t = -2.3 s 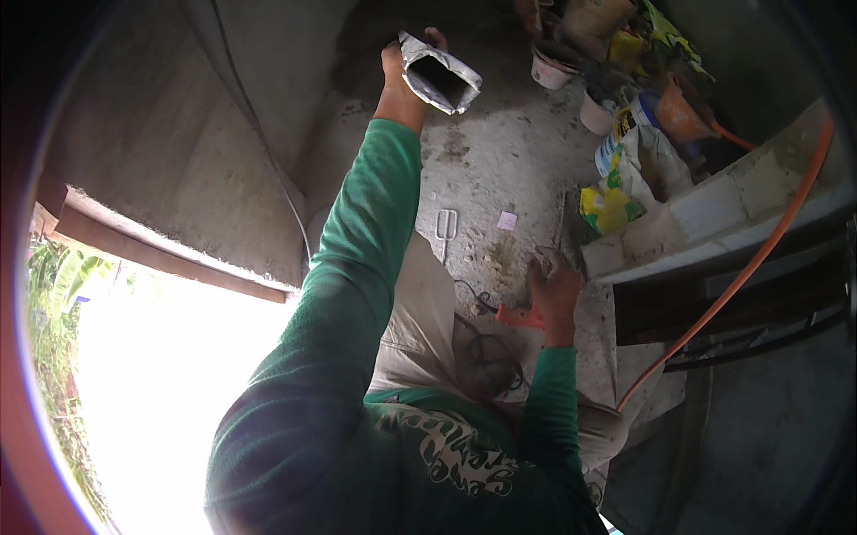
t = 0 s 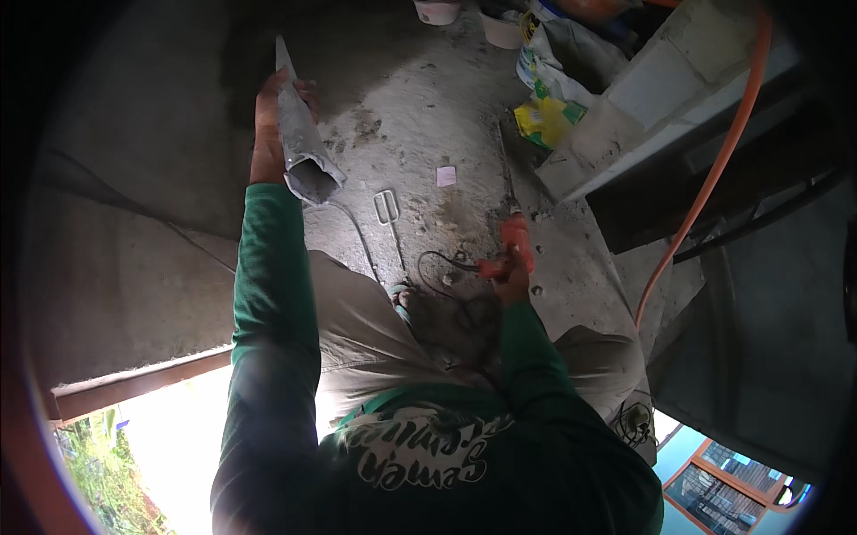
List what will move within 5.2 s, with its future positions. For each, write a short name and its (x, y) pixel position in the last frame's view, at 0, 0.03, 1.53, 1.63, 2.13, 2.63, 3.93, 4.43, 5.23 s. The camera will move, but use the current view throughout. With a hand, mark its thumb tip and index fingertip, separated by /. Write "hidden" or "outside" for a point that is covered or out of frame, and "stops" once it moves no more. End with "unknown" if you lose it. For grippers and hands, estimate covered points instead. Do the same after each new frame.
long rectangular aluminum tube: (297, 120) (298, 122) (340, 109) (347, 116) (368, 135) (371, 95) stops
red corded drill with long bit: (517, 238) (516, 238) (607, 177) (620, 176) (661, 190) (660, 183) (541, 227) (541, 230) (544, 212)
left hand: (290, 65)/(300, 77) (290, 66)/(301, 77) (368, 105)/(361, 115) (381, 120)/(371, 128) (408, 159)/(398, 165) (657, 147)/(653, 131) (604, 135)/(557, 170) (595, 131)/(553, 166) (583, 117)/(560, 145)
right hand: (516, 248)/(511, 246) (518, 247)/(513, 244) (588, 240)/(580, 216) (598, 242)/(586, 203) (640, 270)/(631, 206) (630, 263)/(629, 207) (525, 270)/(553, 256) (542, 278)/(550, 245) (519, 268)/(581, 235)

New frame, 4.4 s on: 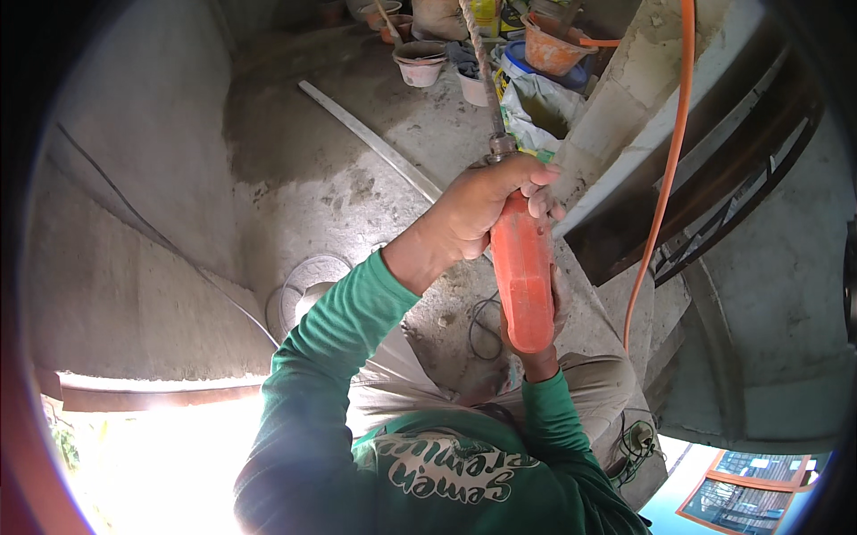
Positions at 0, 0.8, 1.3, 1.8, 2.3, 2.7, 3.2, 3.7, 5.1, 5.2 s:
long rectangular aluminum tube: (388, 154) (388, 154) (388, 154) (443, 170) (439, 157) (370, 117) (342, 114) (334, 120) (334, 146) (332, 146)
red corded drill with long bit: (520, 247) (521, 237) (587, 258) (592, 261) (605, 270) (602, 349) (582, 391) (575, 382) (496, 361) (494, 360)
left hand: (547, 164)/(521, 192) (541, 157)/(526, 180) (507, 221)/(502, 239) (488, 237)/(455, 237) (455, 189)/(454, 192) (383, 120)/(388, 127) (346, 112)/(368, 120) (342, 118)/(363, 122) (339, 143)/(353, 151) (342, 144)/(354, 152)
right hand: (526, 290)/(529, 263) (507, 290)/(552, 251) (560, 313)/(570, 285) (577, 306)/(577, 289) (592, 328)/(590, 304) (585, 407)/(586, 385) (564, 449)/(568, 427) (559, 438)/(568, 414) (507, 425)/(525, 380) (506, 424)/(526, 377)

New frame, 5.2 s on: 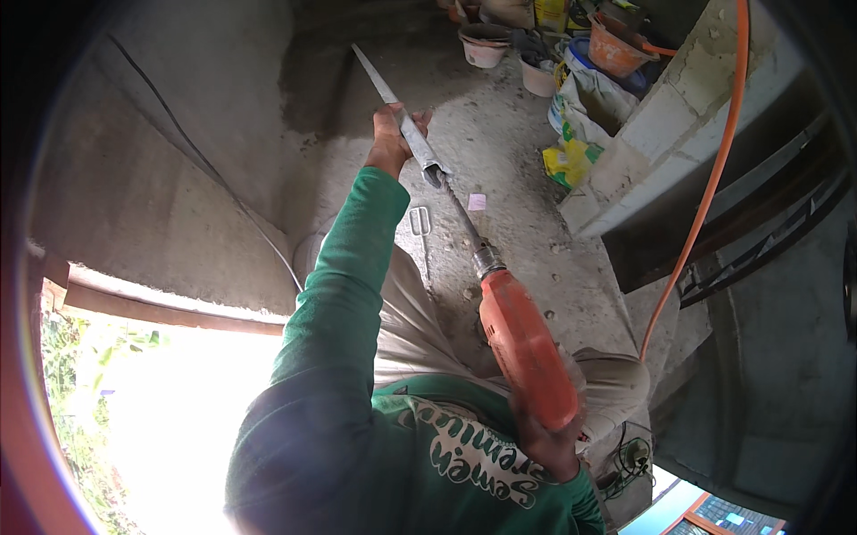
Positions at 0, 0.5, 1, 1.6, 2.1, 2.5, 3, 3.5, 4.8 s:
long rectangular aluminum tube: (391, 99) (393, 110) (393, 115) (391, 118) (389, 120) (390, 121) (390, 122) (389, 127) (388, 130)
red corded drill with long bit: (517, 326) (494, 326) (484, 331) (481, 337) (479, 338) (487, 336) (485, 334) (483, 336) (477, 336)
left hand: (400, 102)/(410, 112) (418, 123)/(417, 134) (425, 133)/(422, 145) (427, 141)/(420, 148) (421, 143)/(417, 149) (425, 146)/(418, 152) (426, 148)/(420, 154) (423, 152)/(418, 158) (420, 156)/(419, 162)
right hand: (516, 396)/(546, 349) (493, 389)/(530, 341) (479, 394)/(517, 338) (461, 402)/(507, 341) (472, 395)/(505, 343) (480, 392)/(514, 339) (478, 394)/(513, 339) (476, 395)/(510, 338) (472, 388)/(501, 331)

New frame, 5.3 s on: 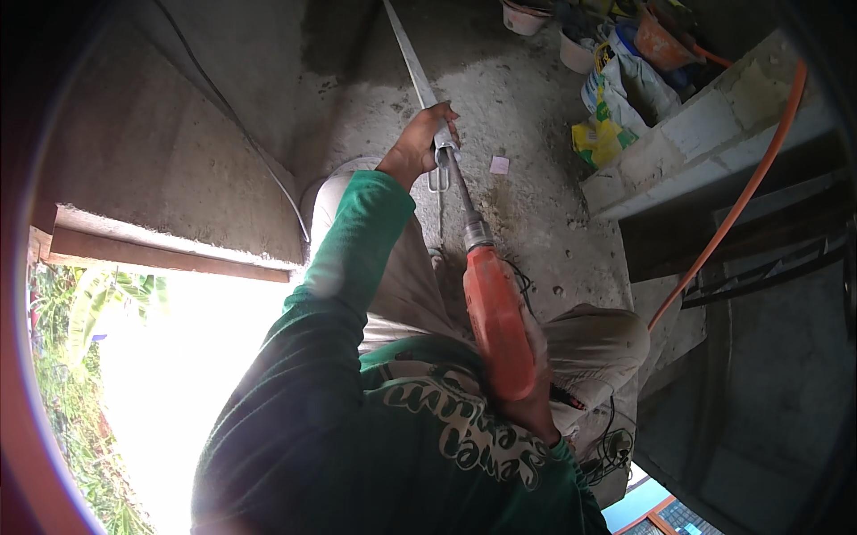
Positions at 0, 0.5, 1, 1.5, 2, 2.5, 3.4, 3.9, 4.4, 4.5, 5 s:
left hand: (449, 104)/(452, 113) (450, 113)/(448, 120) (447, 112)/(445, 119) (450, 117)/(447, 122) (448, 113)/(445, 118) (439, 98)/(435, 104) (445, 93)/(439, 98) (451, 104)/(447, 110) (444, 105)/(438, 111) (444, 105)/(438, 109) (460, 105)/(454, 109)

